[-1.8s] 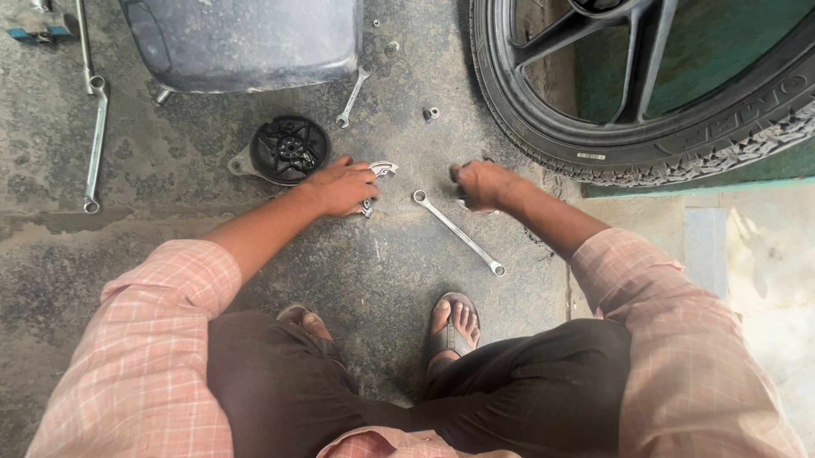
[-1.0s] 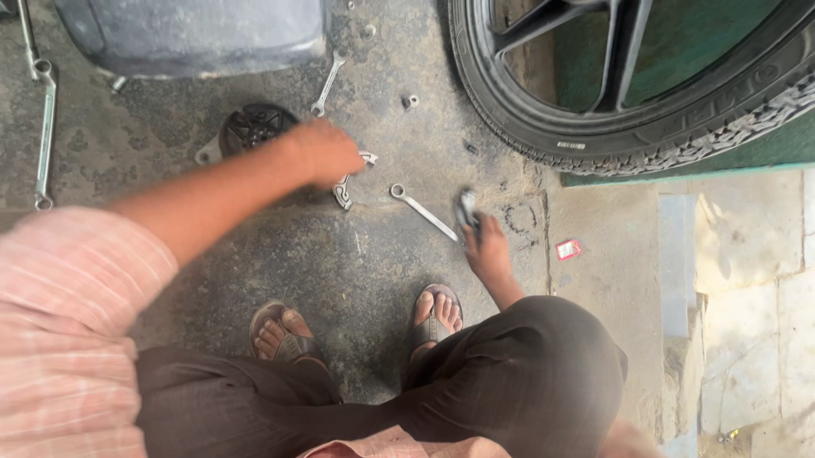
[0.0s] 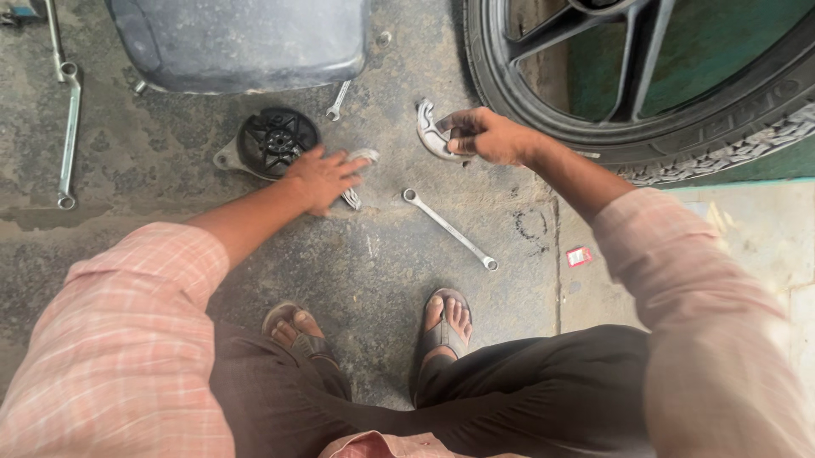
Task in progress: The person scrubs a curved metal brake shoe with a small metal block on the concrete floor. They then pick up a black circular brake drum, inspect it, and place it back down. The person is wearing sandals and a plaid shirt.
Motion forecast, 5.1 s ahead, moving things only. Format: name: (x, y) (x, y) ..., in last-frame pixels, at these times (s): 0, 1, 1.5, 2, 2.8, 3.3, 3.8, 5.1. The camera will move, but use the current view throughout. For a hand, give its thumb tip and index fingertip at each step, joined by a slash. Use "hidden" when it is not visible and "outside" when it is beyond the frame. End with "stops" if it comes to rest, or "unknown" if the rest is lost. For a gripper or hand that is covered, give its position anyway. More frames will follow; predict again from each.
curved metal brake shoe: (433, 137) (465, 82) (441, 99) (480, 135) (443, 202) (464, 207) (430, 200) (431, 166)
curved metal brake shoe: (353, 167) (319, 155) stops
double-ended ring spanner: (450, 229) (424, 237) (381, 206) (364, 268) stops
left hand: (330, 217)/(361, 175) (394, 216)/(391, 213) (344, 174)/(352, 173) (347, 218)/(348, 215) (350, 243)/(351, 236) (320, 252)/(323, 244) (318, 244)/(320, 236) (200, 280)/(214, 244)
right hand: (445, 146)/(433, 127) (478, 87)/(462, 81) (452, 103)/(435, 90) (485, 131)/(470, 129) (455, 221)/(448, 199) (484, 227)/(469, 202) (441, 208)/(433, 195) (455, 179)/(441, 173)

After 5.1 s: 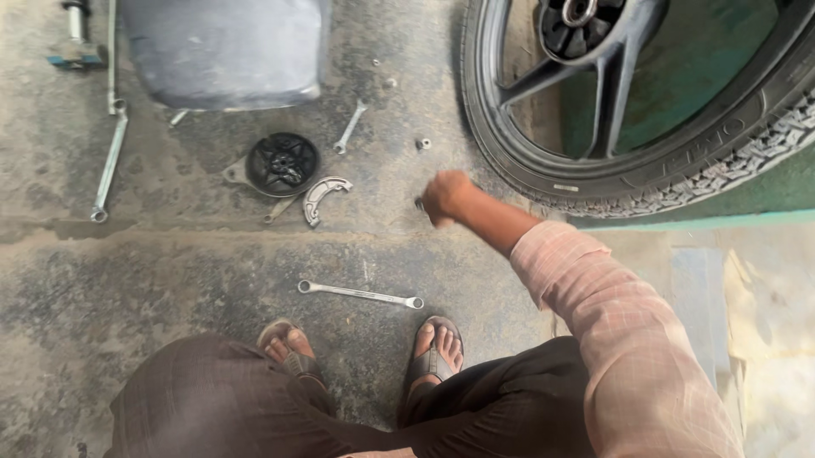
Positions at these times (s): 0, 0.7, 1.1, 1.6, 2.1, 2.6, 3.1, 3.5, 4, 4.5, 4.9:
curved metal brake shoe: (424, 204) (427, 223) (406, 184) (380, 208) (441, 194) (426, 214) (419, 205) (404, 192) (414, 227) (398, 174) (401, 179)
left hand: (201, 306)/(218, 275) (192, 318)/(194, 289) (165, 309)/(164, 296) (293, 377)/(289, 387) (218, 325)/(213, 325) (253, 279)/(259, 263) (236, 226)/(241, 215) (328, 283)/(330, 263) (346, 278)/(341, 267) (354, 268)/(352, 246) (350, 285)/(349, 264)
right hand: (446, 215)/(434, 209) (456, 231)/(460, 234) (426, 195)/(432, 196) (395, 220)/(393, 215) (444, 210)/(449, 202) (435, 231)/(435, 218) (434, 215)/(434, 209) (422, 208)/(420, 206) (411, 240)/(418, 237) (401, 197)/(407, 184) (396, 190)/(406, 181)

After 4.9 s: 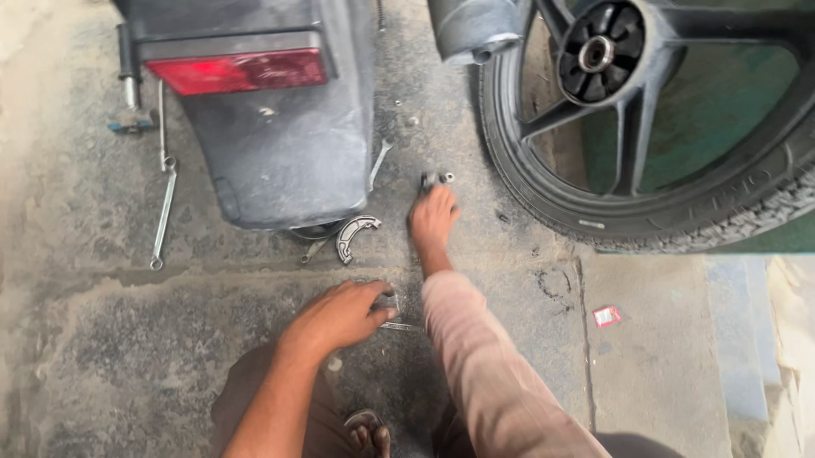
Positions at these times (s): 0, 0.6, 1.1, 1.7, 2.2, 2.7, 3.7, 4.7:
curved metal brake shoe: (429, 184) (416, 197) (407, 197) (404, 182) (409, 173) (412, 203) (418, 228) (417, 223)
left hand: (391, 314)/(387, 289) (400, 302)/(395, 275) (417, 298)/(406, 278) (418, 296)/(408, 274) (417, 300)/(407, 278) (412, 296)/(404, 270) (408, 295)/(401, 272) (405, 293)/(398, 269)
right hand: (424, 195)/(434, 186) (416, 209)/(422, 199) (415, 214)/(421, 203) (407, 203)/(415, 189) (412, 190)/(418, 180) (406, 211)/(415, 214) (413, 240)/(425, 229) (411, 239)/(416, 241)

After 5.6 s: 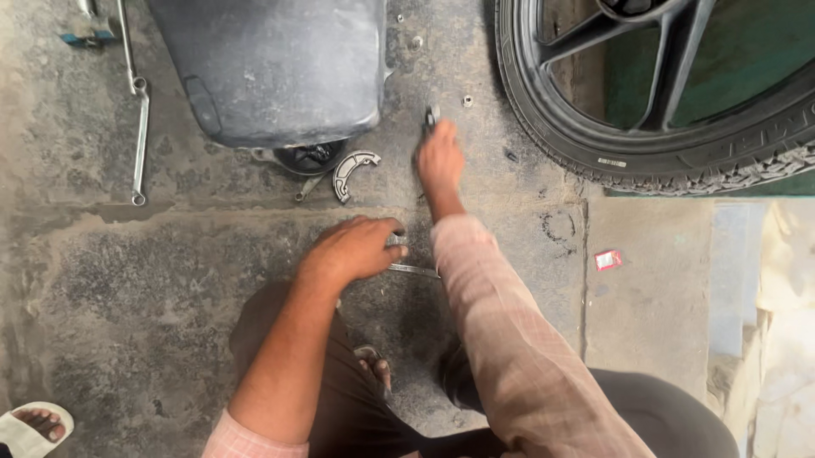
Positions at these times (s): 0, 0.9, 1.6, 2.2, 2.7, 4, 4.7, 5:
curved metal brake shoe: (432, 120) (462, 177) (377, 191) (372, 195) hidden (464, 198) (476, 194) (517, 193)
left hand: (404, 253)/(398, 230) (417, 249)/(407, 225) (390, 254)/(378, 236) (398, 227)/(382, 184) (402, 232)/(385, 207) stops
right hand: (431, 138)/(435, 134) (466, 196)/(478, 185) (388, 207)/(389, 197) (381, 202)/(386, 176) (378, 216)/(374, 204) (472, 213)/(476, 193) (484, 206)/(472, 189) (510, 201)/(502, 187)

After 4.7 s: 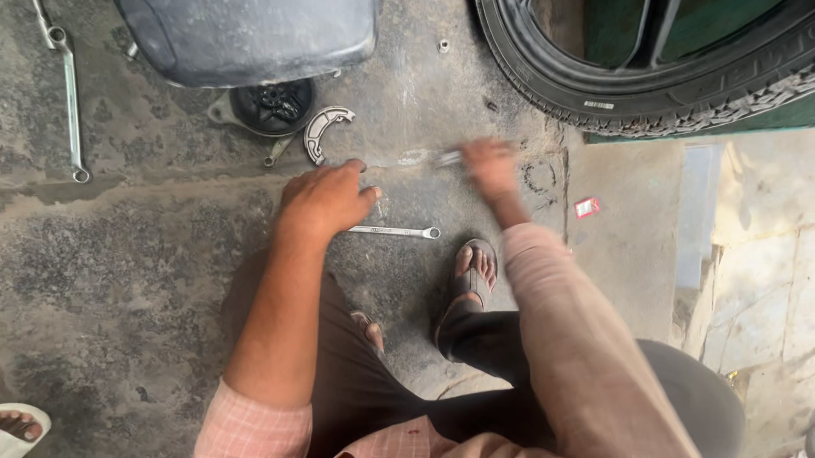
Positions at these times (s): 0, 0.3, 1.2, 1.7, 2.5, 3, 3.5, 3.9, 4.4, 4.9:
curved metal brake shoe: (458, 156) (501, 156) (429, 128) (521, 167) (431, 161) (439, 160) (452, 161) (419, 167) (492, 152) (501, 152)
left hand: (380, 195)/(361, 171) (383, 195)/(363, 172) (375, 210)/(363, 200) (371, 202)/(355, 191) (389, 199)/(367, 190) (380, 196)/(357, 189) (383, 201)/(362, 191) (385, 200)/(363, 190) (377, 247)/(376, 225) outside
right hand: (467, 170)/(454, 151) (493, 164)/(485, 149) (415, 143)/(419, 136) (520, 172)/(514, 160) (452, 168)/(437, 151) (452, 165)/(442, 156) (462, 161)/(459, 150) (438, 176)/(430, 156) (501, 165)/(498, 151) (501, 172)/(503, 156)

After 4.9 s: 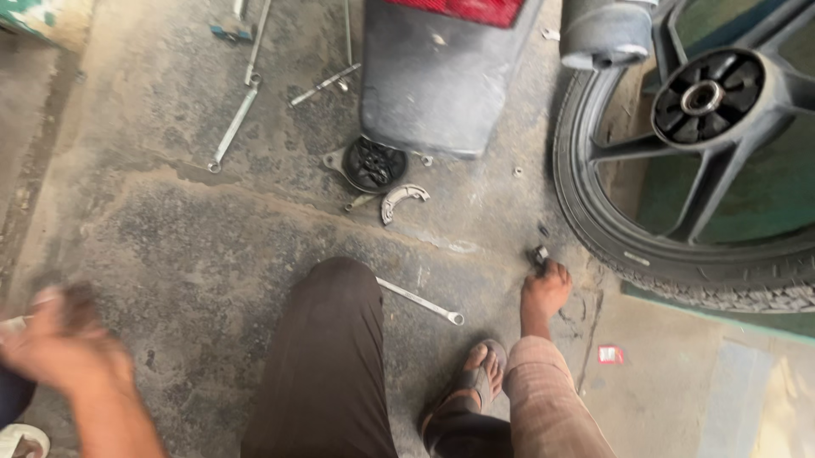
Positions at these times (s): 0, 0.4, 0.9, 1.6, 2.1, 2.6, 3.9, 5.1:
curved metal brake shoe: (541, 257) (544, 258) (543, 267) (551, 273) (541, 260) (492, 259) (528, 252) (456, 253)
left hand: (140, 391)/(137, 389) (177, 386)/(166, 399) (278, 420)/(268, 437) (328, 438)/(306, 436) (420, 383)/(424, 368) (435, 360)/(434, 339) (426, 346)/(417, 323) (437, 349)/(422, 334)
right hand: (537, 275)/(542, 261) (540, 276)/(546, 261) (538, 278)/(545, 265) (543, 287)/(544, 270) (540, 271)/(543, 256) (501, 273)/(501, 256) (526, 265)/(527, 250) (473, 268)/(467, 251)

